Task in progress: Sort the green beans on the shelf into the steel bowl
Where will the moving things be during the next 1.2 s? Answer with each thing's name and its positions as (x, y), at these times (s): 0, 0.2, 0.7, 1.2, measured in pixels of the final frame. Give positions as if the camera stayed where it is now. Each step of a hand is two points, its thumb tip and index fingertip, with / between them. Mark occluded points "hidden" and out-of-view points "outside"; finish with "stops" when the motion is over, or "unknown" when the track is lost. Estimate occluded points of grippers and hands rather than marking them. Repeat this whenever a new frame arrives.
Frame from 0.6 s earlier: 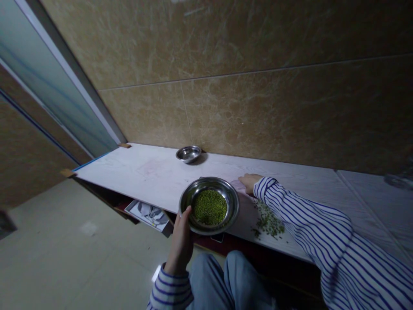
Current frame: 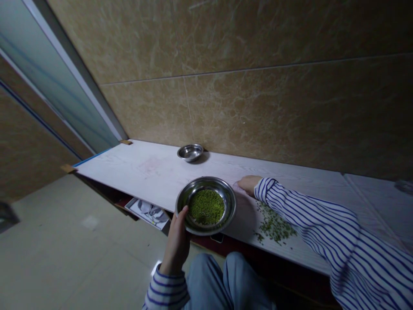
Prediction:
steel bowl of green beans: (206, 206) (202, 205) (191, 206) (182, 208)
left hand: (188, 212)/(189, 205) (191, 220)/(184, 208) (172, 215)/(173, 208) (163, 214)/(167, 209)
right hand: (247, 191)/(242, 191) (248, 191)/(244, 191) (249, 191)/(243, 182) (248, 190)/(242, 182)

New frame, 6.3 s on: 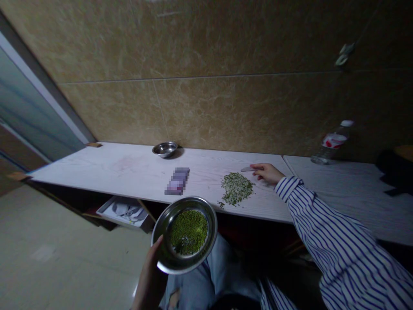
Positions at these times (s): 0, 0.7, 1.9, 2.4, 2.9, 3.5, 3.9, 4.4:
steel bowl of green beans: (185, 234) (190, 254) (212, 235) (213, 231) (213, 229) (214, 230) (212, 232) (222, 235)
clear plastic scraper: (249, 170) (259, 174) (238, 198) (226, 198) (222, 199) (219, 205) (217, 205) (248, 200)
left hand: (159, 241)/(165, 234) (172, 253)/(176, 244) (194, 239)/(196, 233) (197, 233)/(195, 226) (196, 230)/(195, 225) (198, 230)/(195, 223) (197, 232)/(195, 226) (206, 234)/(204, 230)
right hand: (253, 172)/(248, 166) (262, 173)/(265, 167) (242, 202)/(243, 199) (234, 202)/(232, 199) (230, 202)/(228, 200) (228, 207)/(226, 206) (226, 206)/(224, 205) (256, 203)/(255, 201)

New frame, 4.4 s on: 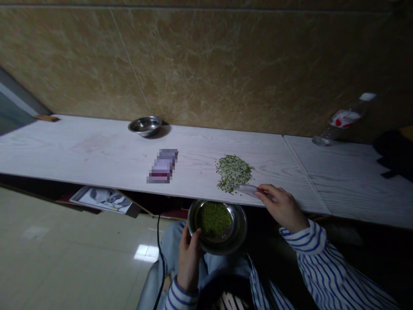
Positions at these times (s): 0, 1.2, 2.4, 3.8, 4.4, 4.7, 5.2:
clear plastic scraper: (248, 189) (244, 192) (243, 195) (245, 192) (242, 194) (239, 195) (238, 194)
right hand: (258, 193)/(256, 189) (254, 195)/(252, 192) (252, 197)/(249, 195) (255, 197)/(252, 193) (251, 198)/(249, 194) (249, 198)/(247, 194) (246, 197)/(244, 193)

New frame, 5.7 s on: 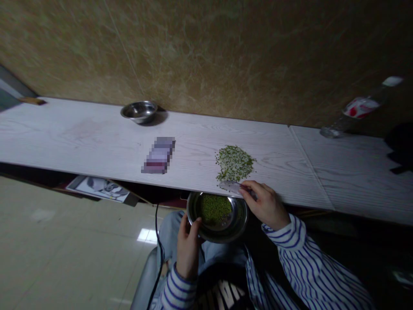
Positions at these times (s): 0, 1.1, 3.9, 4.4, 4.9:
steel bowl of green beans: (217, 217) (205, 211) hidden (220, 208) (215, 208)
clear plastic scraper: (231, 186) (216, 183) (227, 170) (231, 163) (227, 160)
left hand: (199, 217)/(196, 209) (188, 212)/(185, 205) unknown
right hand: (243, 190)/(240, 186) (226, 187)/(224, 183) (237, 174)/(234, 171) (240, 165)/(238, 163) (237, 163)/(235, 162)

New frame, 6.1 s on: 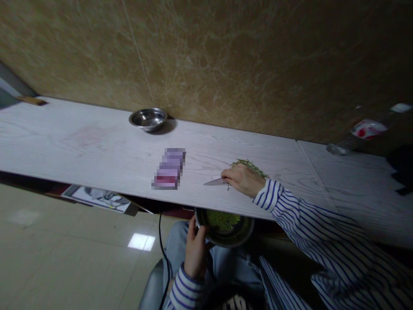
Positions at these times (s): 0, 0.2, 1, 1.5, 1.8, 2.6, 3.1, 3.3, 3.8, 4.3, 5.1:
clear plastic scraper: (215, 182) (219, 192) (247, 191) (249, 199) (247, 198) (241, 195) (237, 198) (235, 204) (242, 190) (228, 176) (221, 191)
right hand: (225, 178)/(222, 180) (228, 187)/(224, 189) (259, 196)/(253, 192) (262, 204)/(256, 199) (258, 203)/(254, 198) (253, 200)/(248, 197) (249, 204)/(244, 200) (248, 210)/(242, 206) (249, 199)/(246, 192) (237, 180)/(233, 178) (230, 187)/(226, 187)

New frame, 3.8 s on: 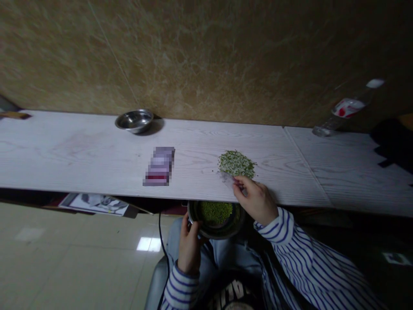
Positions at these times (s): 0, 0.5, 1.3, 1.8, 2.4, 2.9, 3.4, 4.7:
clear plastic scraper: (228, 178) (215, 166) (209, 182) (222, 193) (205, 176) (221, 188) (241, 182) (241, 193)
right hand: (235, 185)/(232, 179) (224, 169)/(220, 168) (218, 176)/(214, 177) (231, 187)/(225, 188) (215, 172)/(211, 173) (234, 183)/(227, 185) (254, 186)/(248, 181) (253, 201)/(245, 194)

